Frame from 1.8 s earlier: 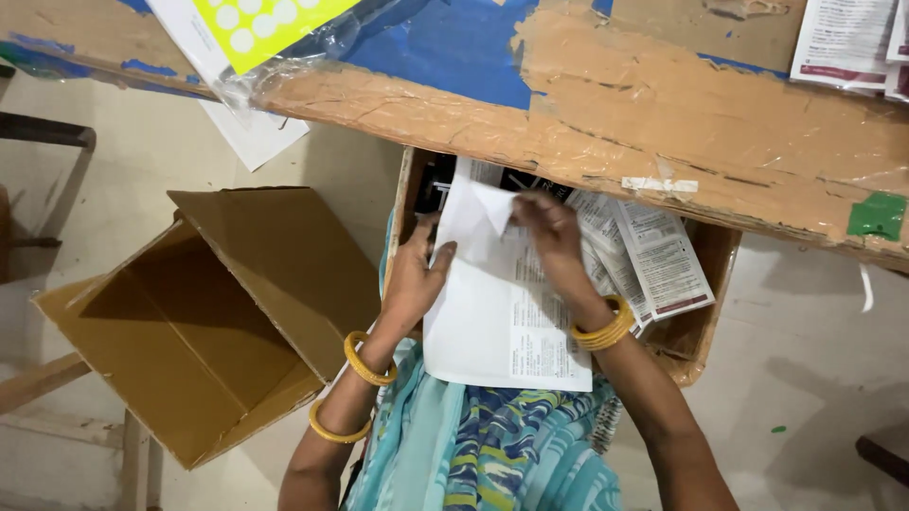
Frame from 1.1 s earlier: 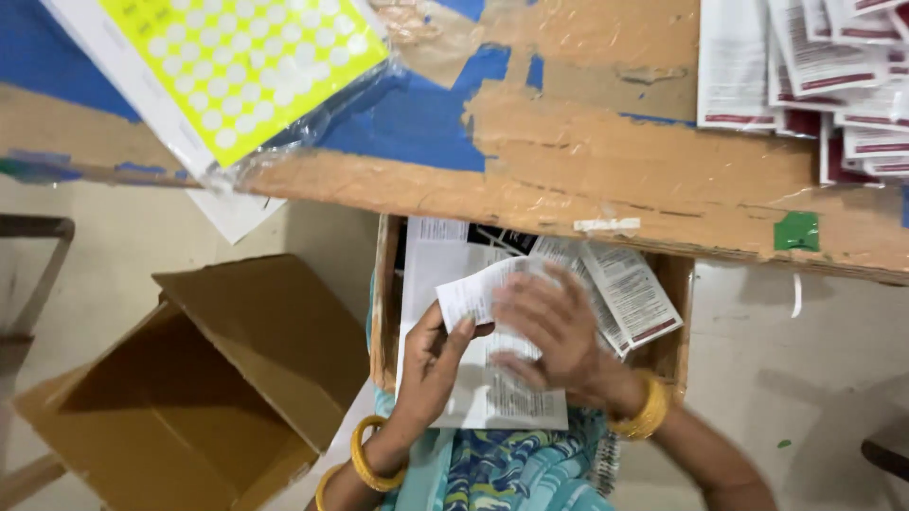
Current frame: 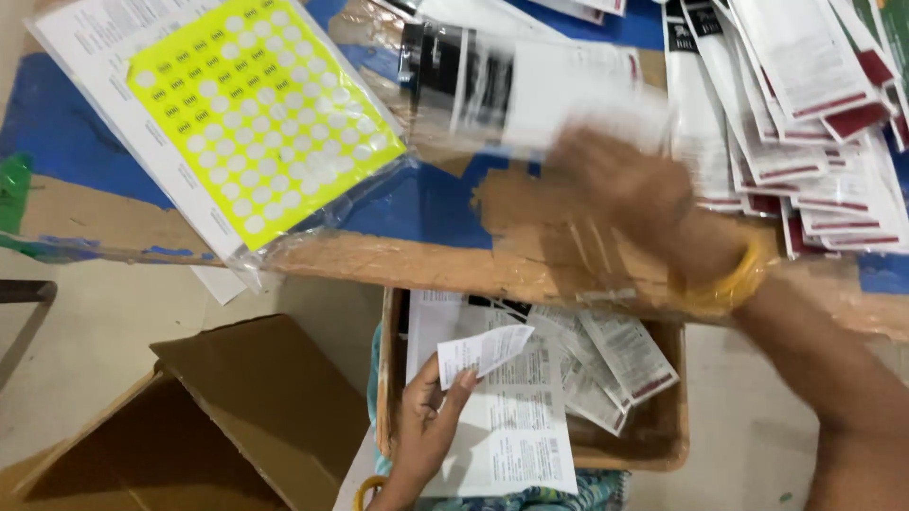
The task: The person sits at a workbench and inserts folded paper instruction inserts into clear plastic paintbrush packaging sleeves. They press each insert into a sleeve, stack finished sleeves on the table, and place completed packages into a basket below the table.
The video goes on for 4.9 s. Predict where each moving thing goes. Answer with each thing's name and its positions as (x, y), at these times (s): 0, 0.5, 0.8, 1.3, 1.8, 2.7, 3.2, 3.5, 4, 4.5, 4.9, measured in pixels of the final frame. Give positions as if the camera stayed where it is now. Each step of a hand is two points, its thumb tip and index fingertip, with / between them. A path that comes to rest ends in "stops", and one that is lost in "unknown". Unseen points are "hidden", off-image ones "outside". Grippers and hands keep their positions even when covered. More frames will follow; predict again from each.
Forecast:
white printed label: (481, 352) (498, 361) (475, 327) (494, 301) (523, 286) (533, 259) (527, 261) (529, 258) (537, 261) (527, 261) hidden
FineArt brush sleeve: (533, 99) (519, 196) (516, 256) (526, 257) (538, 257) (522, 259) (515, 262) (517, 260) (528, 262) (522, 262) (577, 359)
FineArt brush sleeve: (533, 64) (533, 153) (536, 196) stops
left hand: (471, 376)/(479, 356) (488, 385)/(498, 361) (470, 354)/(476, 332) (484, 327)/(484, 300) (503, 305)/(507, 295) (490, 265)/(451, 217) (486, 266)/(449, 219) (487, 266)/(452, 220) (507, 277)/(515, 222) (407, 355)/(398, 320) (449, 392)/(416, 354)
right hand: (586, 159)/(568, 150) (559, 244)/(578, 162) (597, 297)/(628, 214) (621, 314)/(638, 247) (576, 299)/(589, 295) (562, 267)/(572, 265) (560, 268)/(570, 267) (557, 269)/(571, 271) (462, 338)/(500, 229) (519, 324)/(574, 241) (614, 405)/(613, 376)

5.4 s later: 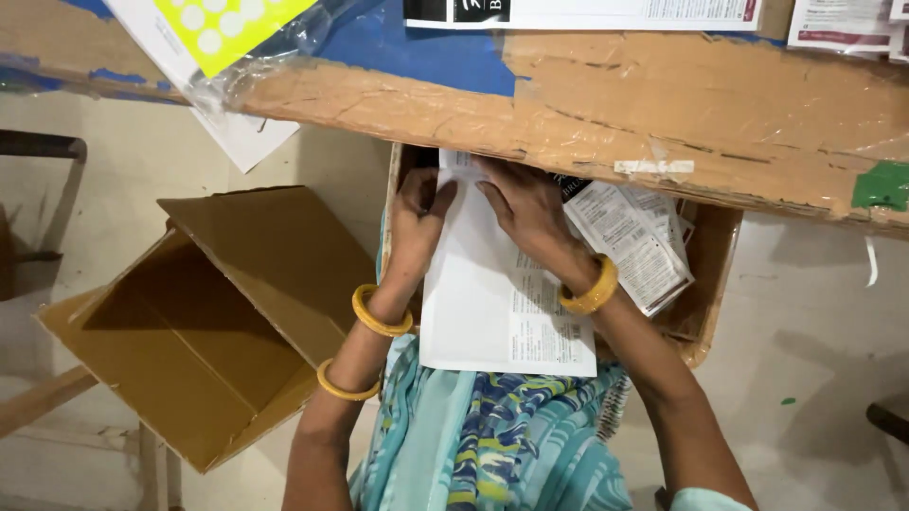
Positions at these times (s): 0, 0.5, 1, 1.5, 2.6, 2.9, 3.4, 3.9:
white printed label: (463, 165) (457, 168) (535, 174) (491, 253) (564, 78) (567, 65) stops
FineArt brush sleeve: (582, 11) (582, 11) (582, 11) (582, 11) (582, 11) (578, 55) (577, 57) (553, 60)
left hand: (452, 186)/(449, 174) (455, 189)/(453, 177) (429, 197)/(411, 156) (469, 260)/(480, 241) (535, 98)/(505, 7) (521, 52)/outside (518, 52)/outside (512, 54)/outside
right hand: (482, 189)/(476, 161) (466, 179)/(468, 163) (569, 195)/(583, 152) (501, 298)/(512, 232) (641, 69)/(661, 70) (630, 56)/(644, 56) (624, 57)/(638, 59) (621, 65)/(636, 69)

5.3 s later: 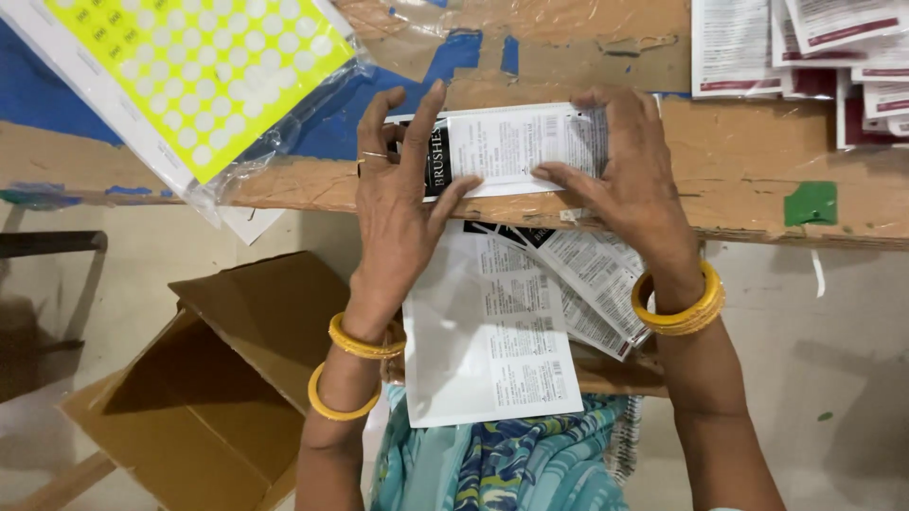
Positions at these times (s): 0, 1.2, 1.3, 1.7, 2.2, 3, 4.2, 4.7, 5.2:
white printed label: (506, 148) (541, 136) (538, 137) (539, 130) (598, 306) (566, 329) stops
FineArt brush sleeve: (504, 149) (544, 138) (539, 139) (541, 134) (590, 306) (569, 328) stops
FineArt brush sleeve: hidden outside outside outside outside (462, 48) (530, 187) stops
FineArt brush sleeve: hidden hidden hidden hidden hidden outside outside (542, 117) (561, 177)
left hand: (480, 177)/(434, 91) (465, 181)/(464, 138) (463, 179)/(461, 137) (459, 176)/(453, 130) (398, 105)/(390, 76) (340, 99)/(339, 79) (351, 91)/(335, 62) outside unknown
right hand: (532, 175)/(583, 102) (433, 224)/(474, 101) (446, 227)/(490, 101) (509, 202)/(573, 90) (600, 360)/(598, 296) (579, 95)/(536, 49) outside (575, 116)/(580, 55) (633, 150)/(625, 135)

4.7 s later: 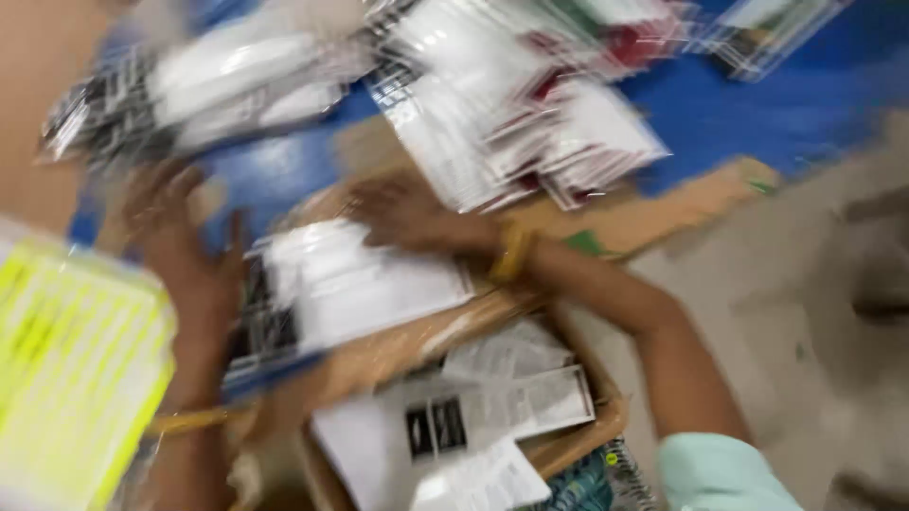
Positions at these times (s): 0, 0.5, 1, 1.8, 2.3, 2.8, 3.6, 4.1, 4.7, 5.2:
white label backing sheet: (412, 461) (412, 461) (412, 461) (412, 461) (412, 461) (412, 461) (371, 486) (374, 491) (376, 476) (380, 486)
white printed label: hidden hidden hidden (493, 495) (493, 495) (493, 495) (470, 485) (464, 496) (460, 482) (485, 393)
FineArt brush sleeve: (348, 263) (387, 294) (425, 326) (324, 262) (253, 257) stops
stack of brush sleeves: (213, 85) (240, 122) (266, 158) (236, 188) (220, 194) hidden hidden hidden hidden hidden
right hand: (370, 251)/(351, 212) (422, 253)/(397, 252) (411, 323)/(379, 271) (356, 242)/(336, 203) unknown

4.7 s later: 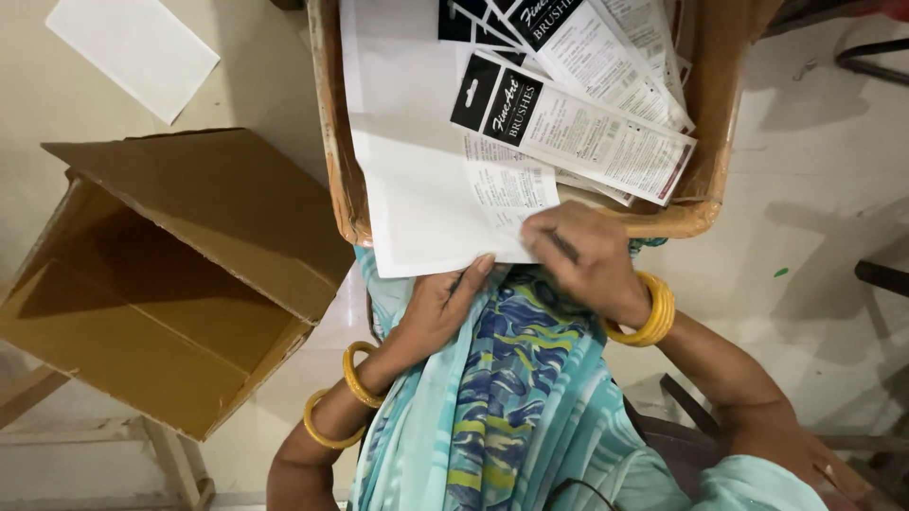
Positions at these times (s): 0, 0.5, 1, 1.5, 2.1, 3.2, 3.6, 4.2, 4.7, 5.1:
white printed label: (516, 220) (618, 137) (478, 79) outside outside outside outside outside outside outside
left hand: (487, 268)/(496, 261) (500, 310)/(505, 291) (431, 107)/(460, 82) outside outside outside outside outside outside outside
right hand: (530, 240)/(531, 231) (673, 165)/(667, 165) outside outside outside outside outside outside outside outside

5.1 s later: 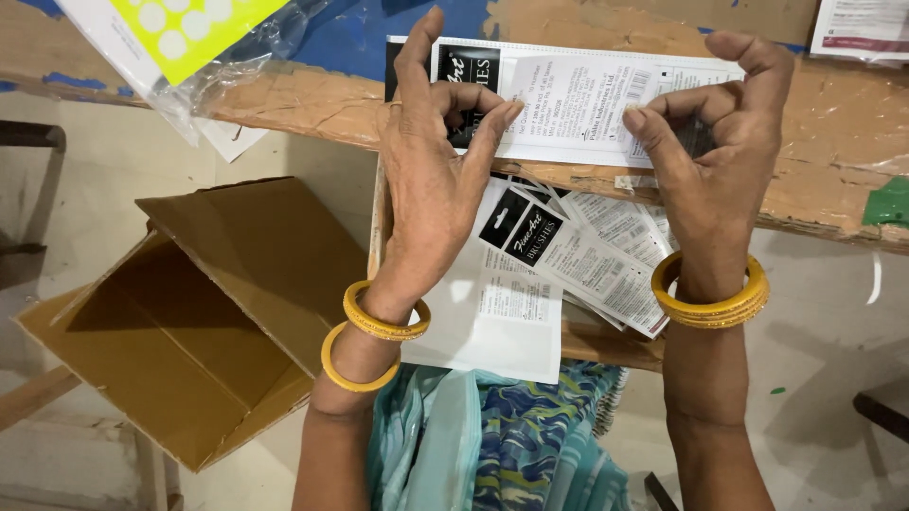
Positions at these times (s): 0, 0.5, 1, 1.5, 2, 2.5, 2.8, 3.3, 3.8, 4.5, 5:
white label backing sheet: (480, 298) (480, 298) (480, 298) (480, 298) (469, 265) (465, 277) (462, 283) (464, 286) (473, 282) (493, 305) (493, 305)
white printed label: (582, 98) (584, 109) (568, 78) (569, 68) hidden hidden hidden hidden hidden hidden hidden
white printed label: (516, 304) (516, 304) (516, 304) (516, 304) (516, 304) (516, 304) (525, 319) (526, 317) (622, 265) (494, 254) (486, 206)
FineArt brush sleeve: (571, 101) (565, 110) (556, 81) (581, 63) (620, 216) stops
FineArt brush sleeve: outside outside outside outside outside outside outside outside outside outside (575, 27)
left hand: (511, 105)/(427, 20) (509, 118)/(429, 24) (500, 111)/(524, 43) (487, 156)/(484, 90) (410, 360)/(417, 347) (488, 359)/(493, 348) (490, 363)/(496, 345) (496, 371)/(500, 353) (481, 373)/(484, 351) (449, 298)/(469, 263) (442, 246)/(462, 219)
right hand: (638, 120)/(713, 62) (617, 119)/(714, 54) (459, 188)/(543, 25) (514, 180)/(574, 48) (540, 342)/(548, 278) (513, 383)/(511, 356) (510, 361)/(508, 329) (518, 344)/(514, 330) (653, 268)/(642, 266) (567, 31)/outside (545, 85)/outside

